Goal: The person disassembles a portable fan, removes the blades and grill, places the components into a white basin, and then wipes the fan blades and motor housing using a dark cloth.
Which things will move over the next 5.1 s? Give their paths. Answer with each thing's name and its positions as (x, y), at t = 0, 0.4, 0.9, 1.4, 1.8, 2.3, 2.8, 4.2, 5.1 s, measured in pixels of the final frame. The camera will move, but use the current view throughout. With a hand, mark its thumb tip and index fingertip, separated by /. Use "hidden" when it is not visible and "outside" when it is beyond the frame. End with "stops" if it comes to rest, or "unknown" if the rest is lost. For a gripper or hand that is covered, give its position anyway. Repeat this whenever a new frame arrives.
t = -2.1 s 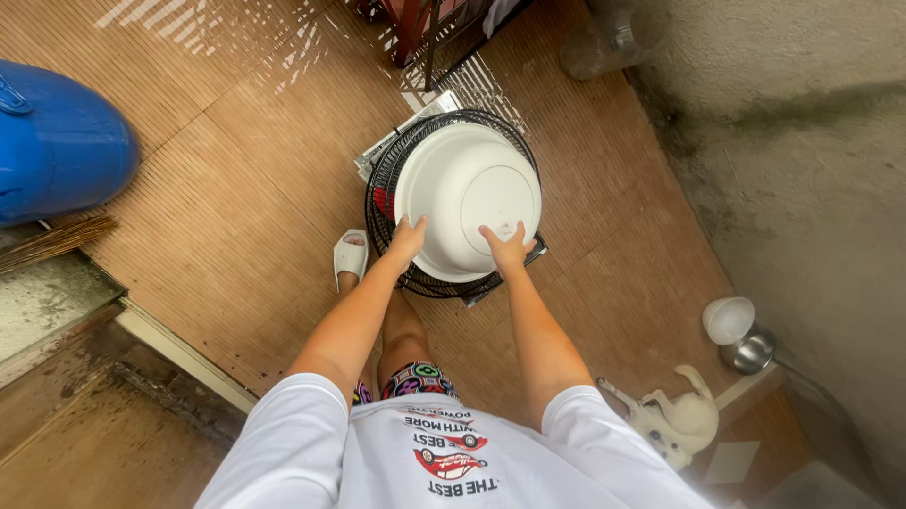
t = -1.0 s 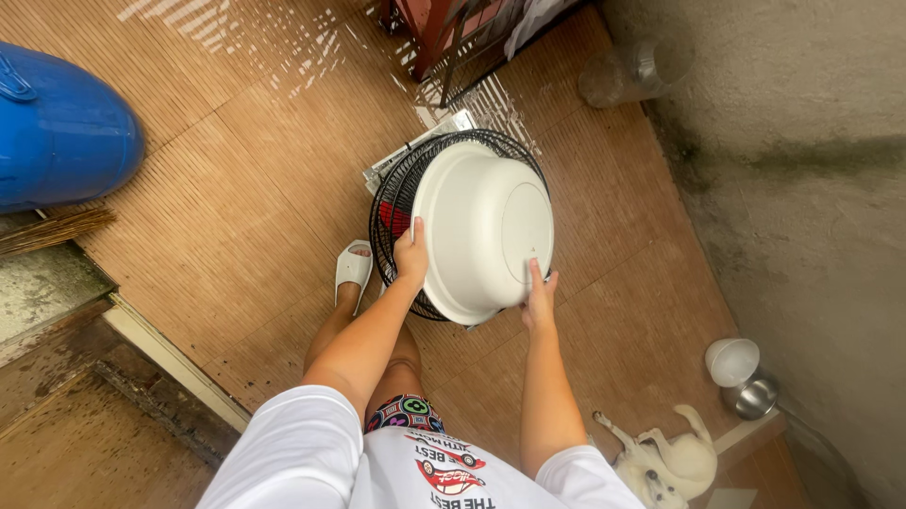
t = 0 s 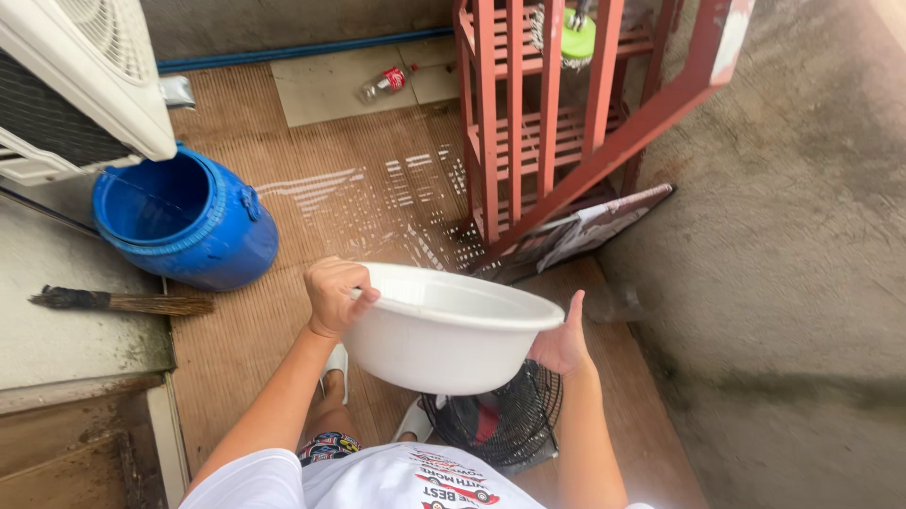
white plastic basin: (446, 325) (364, 210) (282, 40) outside outside outside outside hidden hidden
left hand: (382, 290)/(359, 294) (252, 207)/(226, 188) (254, 137)/(270, 136) outside outside outside outside (373, 110)/(377, 102) (403, 270)/(411, 261)
right hand: (582, 295)/(518, 301) (459, 268)/(453, 248) (339, 116)/(382, 77) outside outside outside outside (432, 154)/(426, 134) (478, 341)/(481, 326)

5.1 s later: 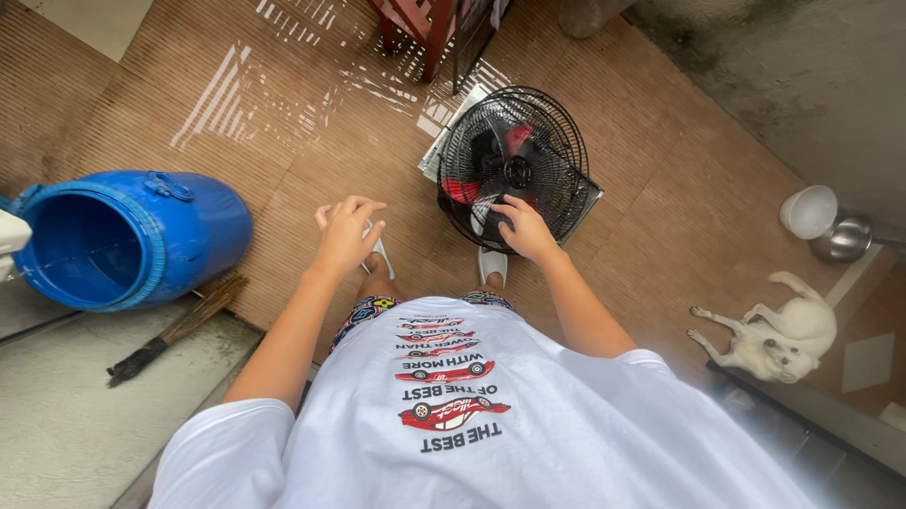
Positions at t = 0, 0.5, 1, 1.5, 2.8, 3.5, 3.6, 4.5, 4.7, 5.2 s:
black wire fan grill with open hub: (517, 170) (517, 170) (517, 170) (526, 165) (804, 122) (880, 122) (865, 134) (732, 143) (809, 61) outside
left hand: (382, 226)/(382, 209) (453, 226)/(429, 212) (465, 229)/(436, 215) (464, 232)/(450, 224) (538, 199)/(527, 182) (607, 168)/(567, 183) (584, 164)/(547, 185) (442, 165)/(439, 148) (506, 107)/(473, 105) (548, 37)/(541, 23)
right hand: (501, 227)/(494, 207) (528, 227)/(519, 210) (530, 230)/(522, 215) (534, 229)/(526, 215) (749, 136)/(720, 129) (829, 112)/(844, 82) (819, 119)/(837, 88) (750, 80)/(743, 59) (771, 34)/(767, 2) outside

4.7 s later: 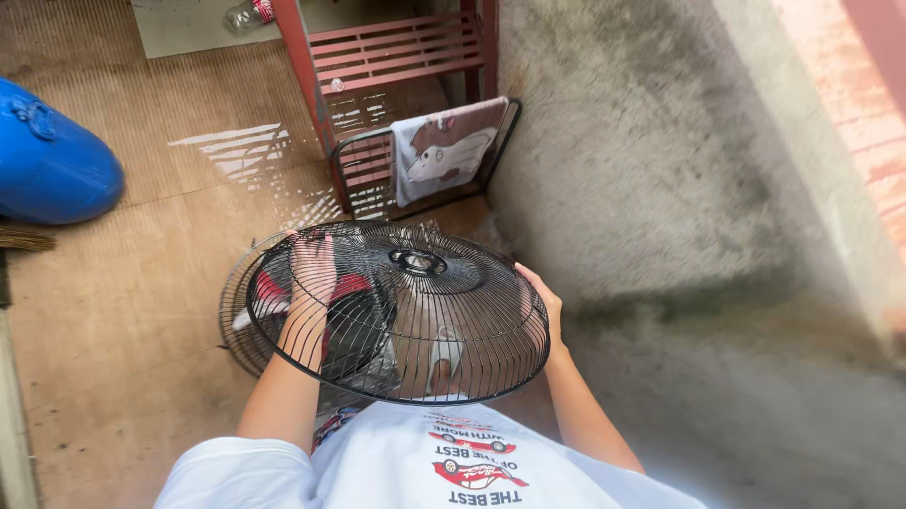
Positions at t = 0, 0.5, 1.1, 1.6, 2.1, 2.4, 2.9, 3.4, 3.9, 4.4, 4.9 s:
black wire fan grill with open hub: (413, 283) (515, 191) (520, 128) (469, 98) outside outside outside outside outside outside outside
left hand: (329, 236)/(312, 222) (387, 208)/(389, 197) (409, 195)/(395, 180) (429, 172)/(406, 164) (402, 103)/(371, 84) (389, 48)/(357, 34) outside outside outside outside outside
right hand: (516, 289)/(517, 264) (613, 206)/(606, 204) (604, 200)/(593, 191) (574, 153)/(567, 147) (568, 33)/(560, 22) outside outside outside outside outside outside

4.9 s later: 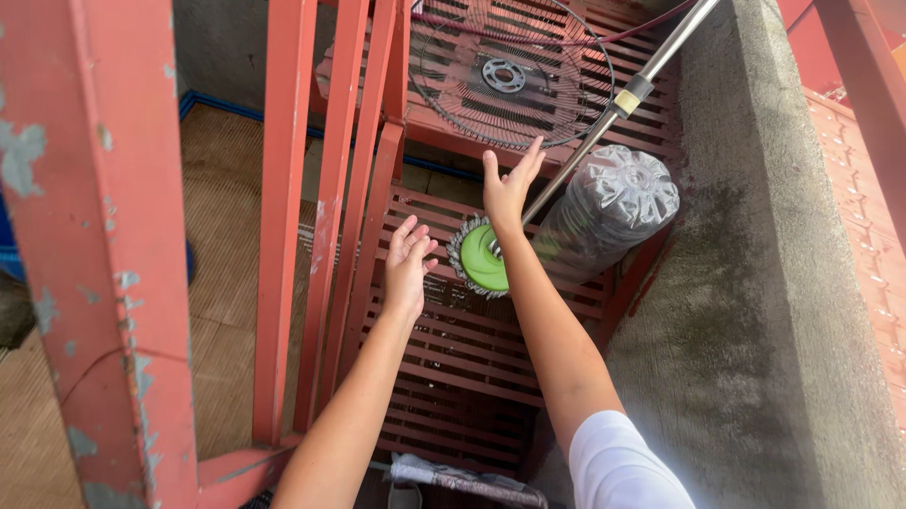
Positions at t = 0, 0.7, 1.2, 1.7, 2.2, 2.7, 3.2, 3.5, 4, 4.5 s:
left hand: (423, 237)/(415, 218) outside outside outside outside outside outside outside outside outside
right hand: (488, 156)/(540, 141) (422, 434)/(418, 417) outside outside outside outside outside outside outside outside

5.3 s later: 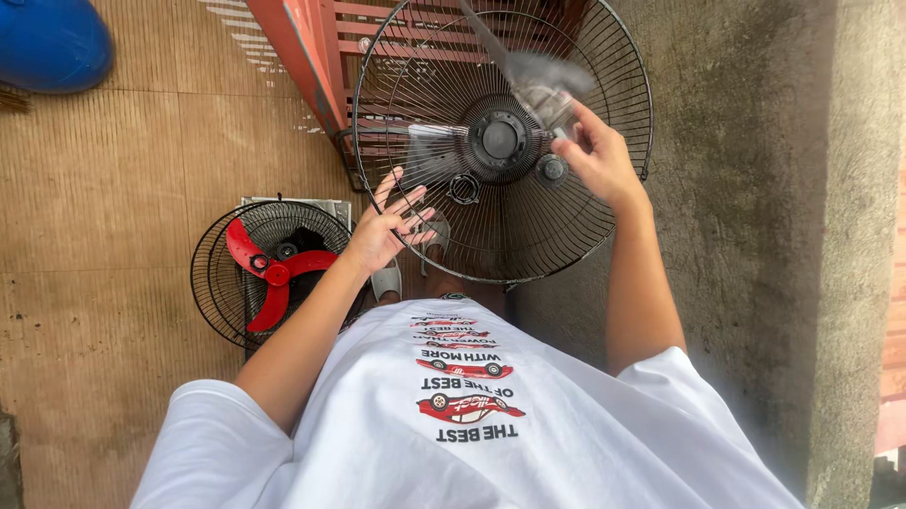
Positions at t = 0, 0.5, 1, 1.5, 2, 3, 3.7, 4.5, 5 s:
black wire fan grill with solid hub: (498, 139) (529, 115) (523, 98) (515, 79) (484, 44) outside outside outside outside
translucent grey fan blade: (542, 96) (592, 75) (597, 57) (544, 71) (509, 2) outside outside outside outside
round black blade cap: (551, 168) (564, 146) (579, 122) (594, 96) (560, 63) outside outside outside outside
black plastic ring nut: (463, 188) (497, 168) (493, 152) (486, 138) (453, 106) (460, 37) outside outside outside
left hand: (401, 229)/(399, 169) (438, 215)/(426, 156) (439, 202)/(420, 143) (429, 188)/(411, 128) (390, 152)/(374, 91) (401, 97)/(375, 35) (362, 49)/outside (347, 48)/outside (347, 34)/outside
right hand: (560, 148)/(568, 99) (604, 105)/(555, 120) (595, 104)/(578, 108) (549, 115)/(543, 128) (539, 98)/(521, 74) (555, 55)/(556, 22) outside outside outside

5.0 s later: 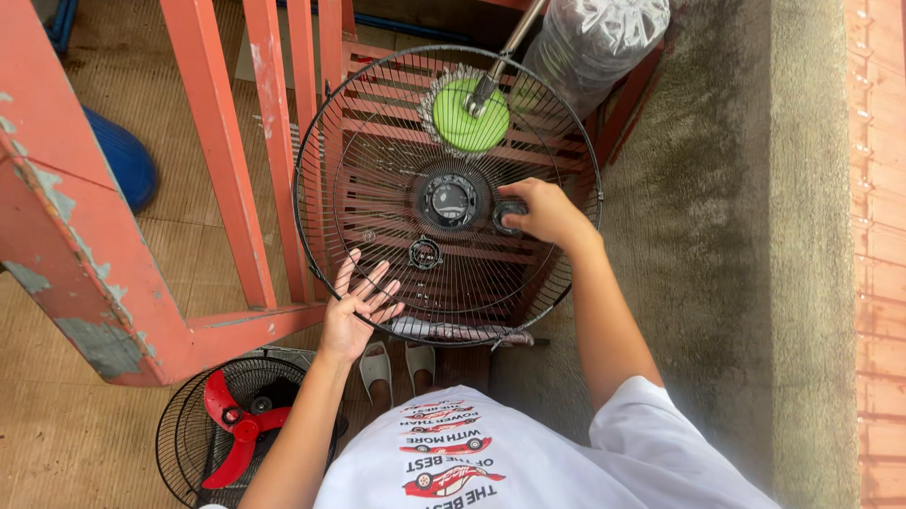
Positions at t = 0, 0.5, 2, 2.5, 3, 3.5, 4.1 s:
black wire fan grill with solid hub: (449, 201) (457, 210) (441, 192) (449, 169) (454, 171) (448, 184) (441, 218)
round black blade cap: (510, 216) (504, 230) outside stops
black plastic ring nut: (425, 253) (426, 265) (416, 229) (422, 215) (407, 233) (467, 179) outside
left hand: (363, 303)/(355, 249) (360, 297)/(357, 246) (349, 272)/(342, 229) (360, 256)/(350, 212) (360, 271)/(350, 214) (356, 274)/(345, 221) (356, 297)/(347, 253)
right hand: (505, 218)/(500, 184) (514, 228)/(505, 212) outside (448, 219)/(454, 154) (428, 252)/(410, 222) (486, 185)/(481, 172) outside

